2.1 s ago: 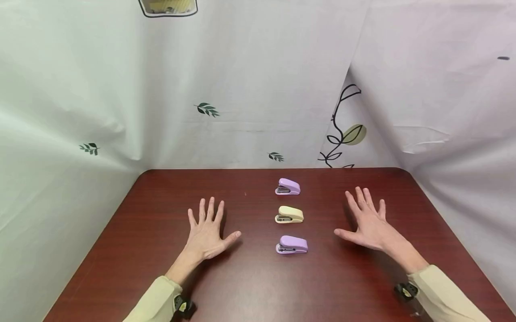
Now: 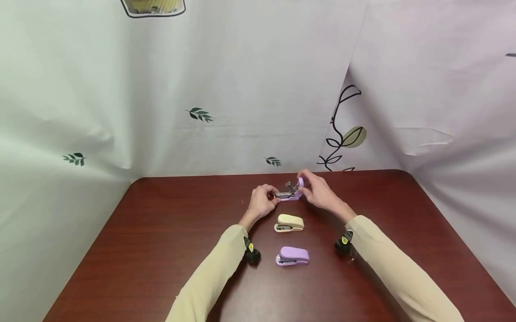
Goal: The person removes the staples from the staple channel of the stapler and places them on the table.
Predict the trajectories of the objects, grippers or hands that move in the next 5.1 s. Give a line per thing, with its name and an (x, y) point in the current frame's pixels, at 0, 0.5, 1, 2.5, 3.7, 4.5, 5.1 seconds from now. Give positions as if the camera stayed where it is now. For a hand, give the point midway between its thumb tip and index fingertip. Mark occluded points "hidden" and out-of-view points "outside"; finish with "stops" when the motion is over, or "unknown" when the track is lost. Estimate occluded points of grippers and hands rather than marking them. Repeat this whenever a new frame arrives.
purple mini stapler: (292, 193) (296, 193) (297, 193) (309, 188) (295, 196) stops
silver staple strip: hidden hidden hidden (278, 195) (303, 181) (322, 184) (324, 192)
right hand: (296, 185) (308, 188) unknown

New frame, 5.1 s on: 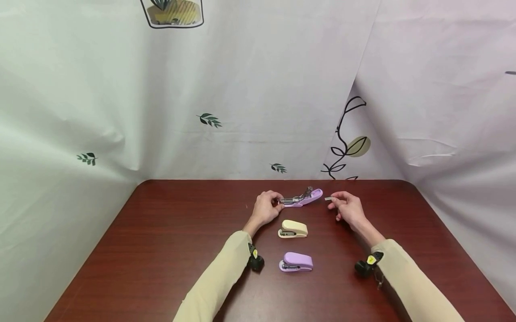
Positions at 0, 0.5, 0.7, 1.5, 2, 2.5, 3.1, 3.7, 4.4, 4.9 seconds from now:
left hand: (280, 205) (280, 205) (280, 205) (280, 204) (274, 203) (284, 234) stops
right hand: (331, 199) (327, 202) (327, 203) (328, 205) (325, 209) (286, 227) (285, 229) (300, 223) (309, 222) (316, 224)

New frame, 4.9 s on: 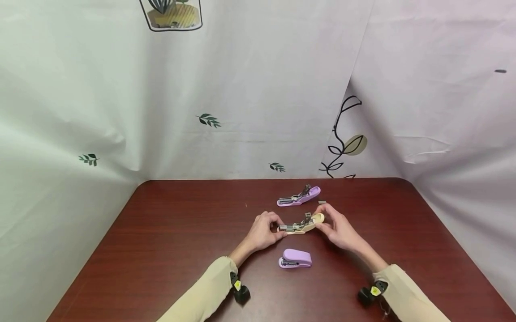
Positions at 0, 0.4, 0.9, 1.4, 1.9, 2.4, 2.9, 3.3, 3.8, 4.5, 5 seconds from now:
yellow mini stapler: (302, 226) (303, 227) (301, 228) (315, 220) (317, 219) (316, 220) (317, 219) (318, 220) (319, 219) (292, 229) (299, 227)
silver staple strip: (285, 227) (285, 227) (285, 227) (284, 227) (283, 228) (283, 228) (281, 227) (282, 226) (285, 225) (294, 219) (305, 215)
right hand: (314, 222) (316, 224) (311, 219) (288, 231) (286, 231) (283, 232) (282, 229) (281, 229) (284, 226) (293, 222) (304, 218)

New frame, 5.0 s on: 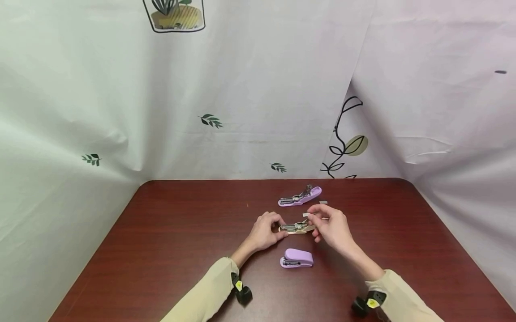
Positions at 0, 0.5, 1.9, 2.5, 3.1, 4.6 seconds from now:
silver staple strip: (306, 215) (318, 212) (333, 223) (331, 226) stops
left hand: (283, 234) (283, 234) (283, 234) (283, 234) (283, 234) (274, 243)
right hand: (305, 218) (318, 215) (333, 225) (332, 228) (331, 229) (312, 245)

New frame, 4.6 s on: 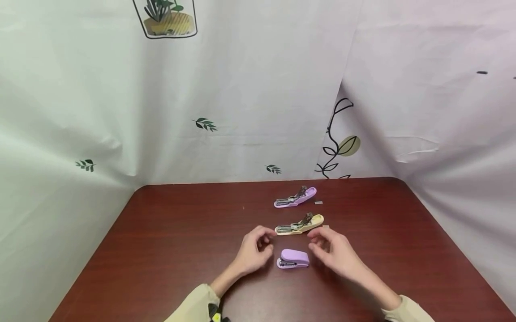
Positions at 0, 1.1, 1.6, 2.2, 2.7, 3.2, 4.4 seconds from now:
left hand: (270, 244) (281, 269) stops
right hand: (307, 245) (283, 260) (294, 256) (306, 256) (312, 256) (318, 257) (322, 248)

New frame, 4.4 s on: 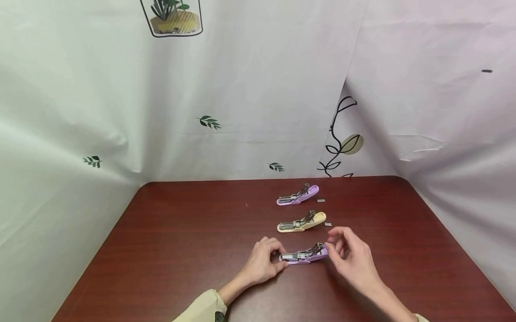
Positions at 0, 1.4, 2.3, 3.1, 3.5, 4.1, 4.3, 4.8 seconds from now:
purple mini stapler: (305, 256) (321, 251) (323, 250) (324, 250) (299, 257) (300, 258) (302, 258) (306, 257)
silver staple strip: (287, 256) (287, 258) (287, 257) (290, 255) (295, 254) (305, 250) (308, 249) (318, 245)
right hand: (325, 245) (289, 263) (287, 261) (290, 259) (294, 258) (306, 254) (309, 253) (319, 248)

